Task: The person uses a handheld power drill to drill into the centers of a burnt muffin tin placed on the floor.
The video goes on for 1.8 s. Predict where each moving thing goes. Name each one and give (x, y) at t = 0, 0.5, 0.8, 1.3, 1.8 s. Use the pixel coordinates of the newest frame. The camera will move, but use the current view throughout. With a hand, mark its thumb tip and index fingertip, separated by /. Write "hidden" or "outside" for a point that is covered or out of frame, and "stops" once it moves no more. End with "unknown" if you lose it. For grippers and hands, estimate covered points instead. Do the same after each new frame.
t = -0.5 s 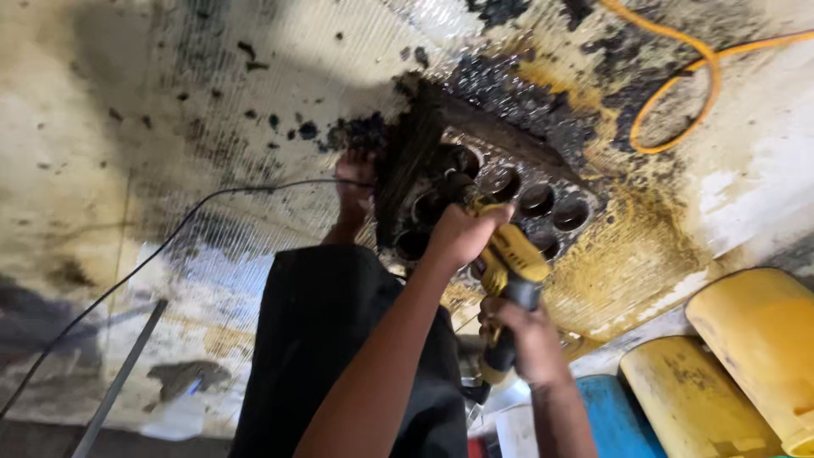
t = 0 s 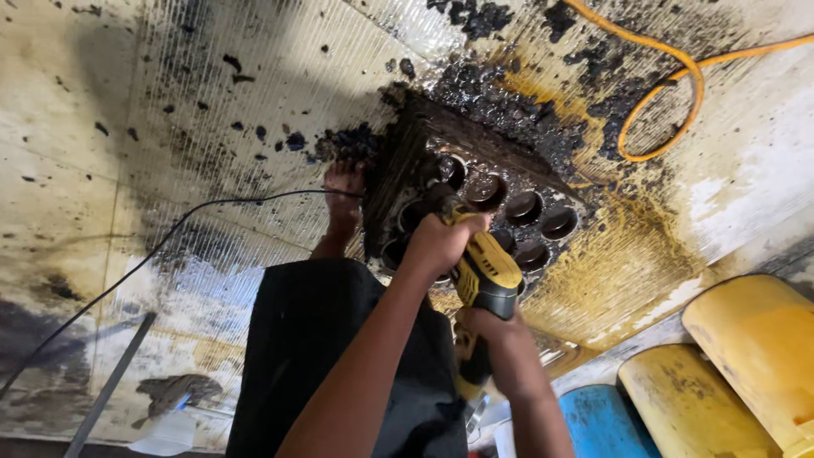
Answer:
yellow and black power drill: (485, 274) (482, 278) (483, 286) (525, 305) (515, 273)
left hand: (488, 215)/(477, 228) (496, 221)/(476, 236) (501, 248)/(480, 255) (533, 249)/(513, 259) (485, 217)/(473, 224)
right hand: (467, 313)/(468, 297) (464, 312)/(461, 299) (463, 327)/(461, 313) (505, 326)/(513, 313) (489, 282)/(485, 287)

